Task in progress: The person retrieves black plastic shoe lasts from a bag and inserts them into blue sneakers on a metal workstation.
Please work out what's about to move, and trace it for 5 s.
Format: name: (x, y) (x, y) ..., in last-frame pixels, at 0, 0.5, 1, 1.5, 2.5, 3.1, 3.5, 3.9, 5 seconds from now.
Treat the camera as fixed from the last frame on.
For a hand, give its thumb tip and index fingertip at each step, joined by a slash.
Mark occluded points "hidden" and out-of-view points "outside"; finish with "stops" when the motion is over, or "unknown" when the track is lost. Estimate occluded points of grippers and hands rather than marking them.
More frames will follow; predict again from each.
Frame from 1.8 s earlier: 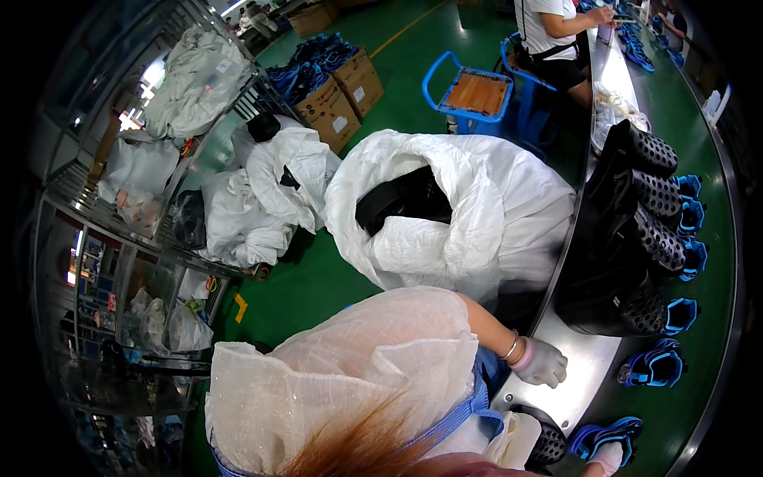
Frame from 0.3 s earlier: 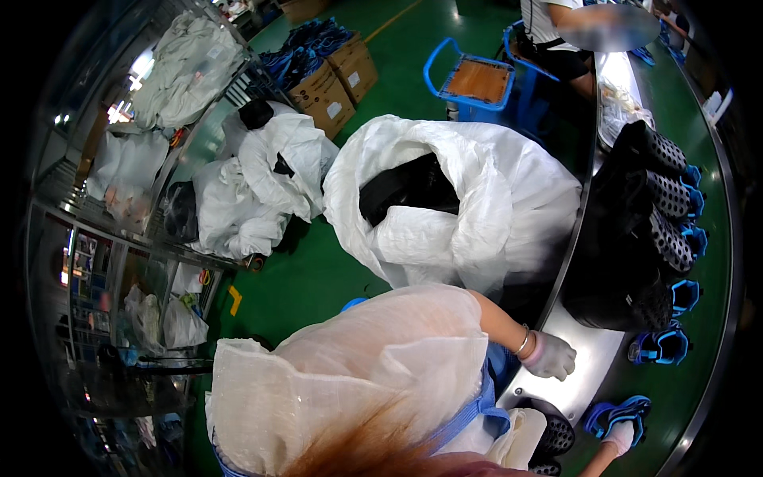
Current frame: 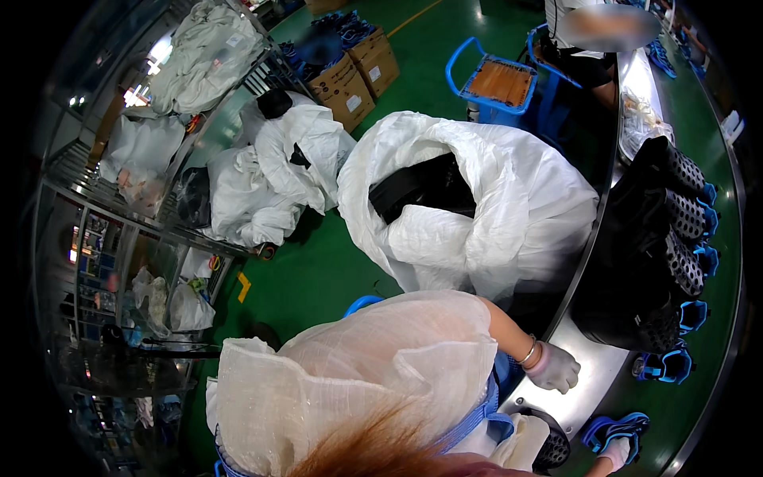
blue and black sneaker: (614, 433) (615, 431) (636, 422) stops
left hand: (554, 388)/(557, 391) (548, 388)/(553, 390) (546, 384)/(555, 390) (551, 392)/(559, 397) (549, 394)/(560, 400) (553, 392)/(560, 399) (557, 373)/(563, 380) (598, 369)/(600, 371) (578, 418)/(573, 419)
right hand: (620, 434)/(621, 436) (620, 431)/(620, 430) (587, 476)/(590, 476) outside outside outside outside outside outside

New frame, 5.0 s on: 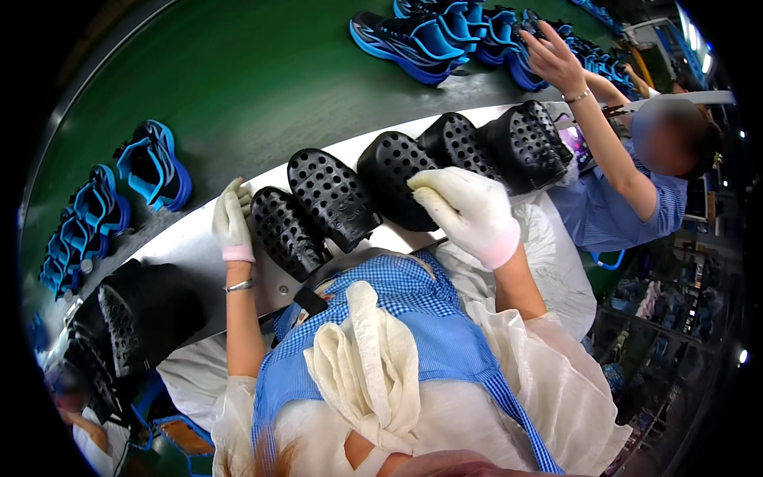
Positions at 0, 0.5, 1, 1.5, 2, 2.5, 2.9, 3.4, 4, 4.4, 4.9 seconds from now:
blue and black sneaker with tag: (403, 48) (403, 48) (373, 51) (313, 75) (313, 75) (313, 75) (313, 75) (313, 75) (263, 83) (260, 90) (253, 95)
blue and black sneaker: (439, 21) (439, 21) (416, 32) (286, 58) stops
black perforated shoe last: hidden hidden hidden (534, 142) (542, 144) (571, 138) (274, 151) (230, 121) (292, 97) (273, 89) hidden
left hand: (230, 193)/(240, 183) (243, 194)/(246, 184) (244, 197)/(248, 187) (244, 189)/(248, 181) (243, 185)/(244, 177) (223, 180)/(225, 168) (187, 96)/(274, 67) (186, 92)/(211, 83) (299, 116)/(292, 116) (297, 119)/(296, 110) (299, 136)/(293, 139)
right hand: (420, 194)/(417, 185) (448, 65)/(451, 63) (406, 51)/(415, 47) (454, 57)/(447, 45) (558, 180)/(561, 153) (577, 172)/(590, 146) (348, 187)/(338, 124) (257, 132)/(281, 100) (317, 84)/(357, 75) (282, 86)/(314, 74) (277, 97)/(274, 92)

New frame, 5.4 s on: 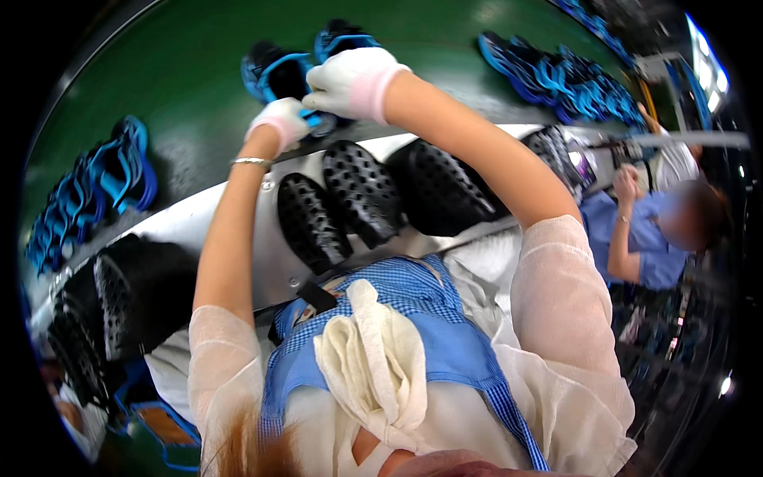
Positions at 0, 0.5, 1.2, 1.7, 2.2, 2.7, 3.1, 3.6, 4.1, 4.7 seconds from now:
blue and black sneaker with tag: (280, 81) (243, 91) (241, 87) (215, 110) (215, 110) (215, 110) (215, 110) (215, 110) (215, 110) (175, 120)
blue and black sneaker: (343, 43) (343, 43) (343, 43) (343, 43) (343, 43) (305, 56) (296, 67) (286, 70) (282, 72) (224, 104)
black perforated shoe last: hidden (563, 163) (564, 158) (457, 123) (293, 101) (345, 81) (315, 72) hidden hidden hidden
left hand: (323, 122)/(306, 124) (257, 126)/(251, 106) (273, 128)/(270, 99) (367, 129)/(373, 95) (284, 100)/(304, 95) (323, 108)/(318, 94) (342, 114)/(333, 110) (338, 122)/(326, 123) (338, 119)/(320, 125) (240, 130)/(227, 118)
right hand: (316, 100)/(339, 93) (586, 186)/(587, 176) (574, 188)/(582, 170) (506, 187)/(520, 142) (339, 137)/(362, 116) (368, 68)/(397, 71) (317, 72)/(338, 69) (298, 73)/(308, 72) (309, 82)/(306, 76) (401, 150)/(400, 135)

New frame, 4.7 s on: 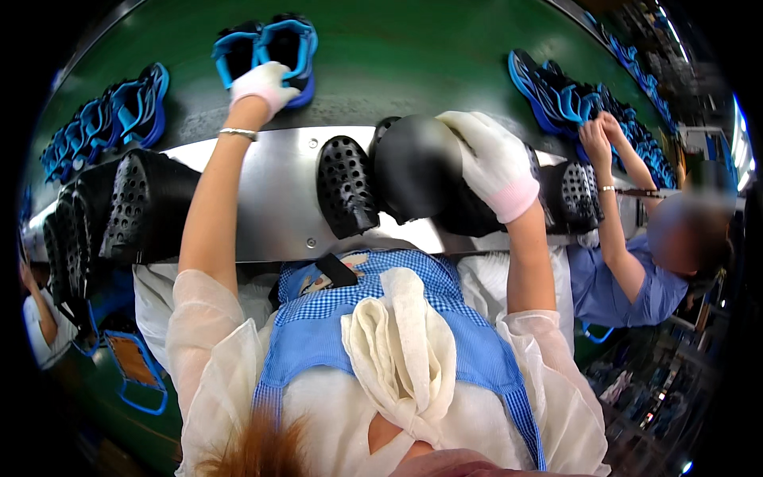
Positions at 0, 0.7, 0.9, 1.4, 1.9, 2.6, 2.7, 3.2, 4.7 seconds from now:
blue and black sneaker with tag: (544, 93) (544, 93) (544, 93) (544, 93) (530, 91) (468, 68) (442, 64) (384, 69) hidden
blue and black sneaker: hidden (586, 95) (586, 95) (586, 95) (566, 84) (513, 70) (490, 63) (418, 50) (418, 50)
black perforated shoe last: hidden hidden hidden hidden (579, 199) hidden hidden hidden (389, 94)
left hand: (296, 87)/(287, 74) (303, 139)/(301, 125) (303, 139)/(301, 125) (304, 139)/(304, 124) (303, 142)/(304, 127) (302, 137)/(303, 128) (302, 135)/(303, 127) (299, 133)/(300, 124) (378, 33)/(410, 38)
right hand: (447, 133)/(449, 122) (484, 165)/(488, 159) (485, 164)/(488, 159) (491, 166)/(495, 159) (558, 116)/(561, 110) (470, 88)/(481, 77) (442, 85)/(453, 74) (555, 152)/(556, 138) (446, 148)/(452, 85)

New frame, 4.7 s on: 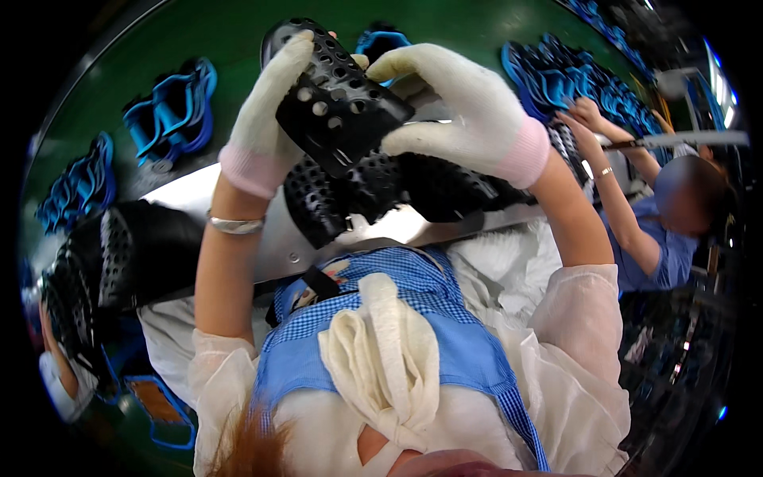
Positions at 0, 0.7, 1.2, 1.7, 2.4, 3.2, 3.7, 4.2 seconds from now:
blue and black sneaker with tag: hidden (289, 64) (289, 63) (288, 65) (280, 67) (263, 77) (262, 80) (226, 81)
black perforated shoe last: (334, 98) (338, 78) hidden hidden hidden hidden hidden hidden
black perforated shoe last: hidden hidden hidden hidden hidden (569, 152) (580, 148) (361, 86)
left hand: (295, 43)/(334, 38) (301, 96)/(305, 92) (329, 100)/(326, 93) (333, 106)/(323, 101) (313, 103)/(300, 110) (280, 113)/(262, 112) (253, 113)/(255, 77) (365, 87)/(377, 68)
right hand: (388, 141)/(381, 75) (342, 82)/(369, 77) (305, 70)/(319, 67) (305, 75)/(301, 69) (314, 91)/(325, 86) (578, 187)/(581, 164) (593, 184)/(595, 166) (436, 137)/(422, 102)

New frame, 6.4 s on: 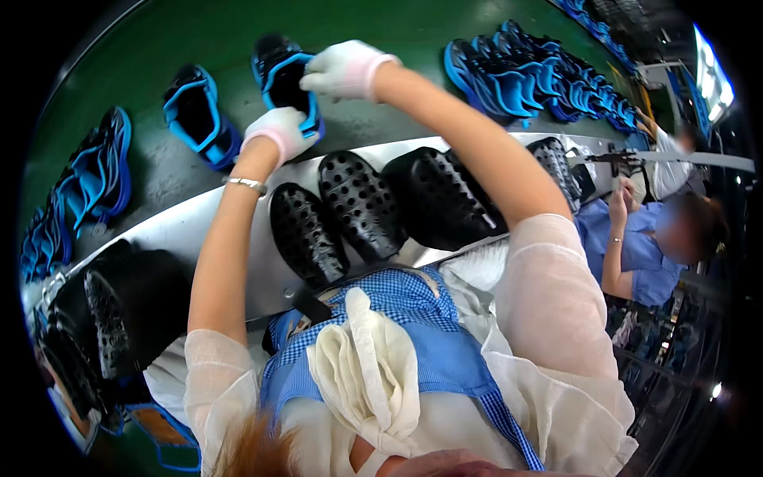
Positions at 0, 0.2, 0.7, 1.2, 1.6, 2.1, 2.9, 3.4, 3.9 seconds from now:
blue and black sneaker: (287, 83) (290, 84) (286, 88) (264, 83) (254, 81) (226, 85) stops
blue and black sneaker with tag: (479, 81) (479, 81) (464, 79) (323, 81) (331, 89) (331, 89) (331, 89) (331, 89) (278, 71)
blue and black sneaker: (513, 74) (511, 73) (507, 70) (377, 60) (351, 51) stops
black perforated shoe last: hidden hidden hidden hidden (564, 186) (561, 180) (284, 128) (324, 92) hidden
left hand: (322, 131)/(306, 126) (320, 132)/(301, 127) (319, 136)/(296, 124) (287, 122)/(268, 118) (265, 113)/(263, 73) (287, 119)/(282, 88) (241, 85)/(286, 66) (285, 120)/(273, 100) (329, 113)/(316, 106)
right hand: (306, 81)/(317, 82) (439, 46)/(446, 51) (485, 81)/(496, 80) (354, 77)/(369, 67) (585, 191)/(584, 183) (567, 219)/(574, 200) (337, 176)/(344, 119) (342, 107)/(374, 95) (303, 83)/(317, 78)

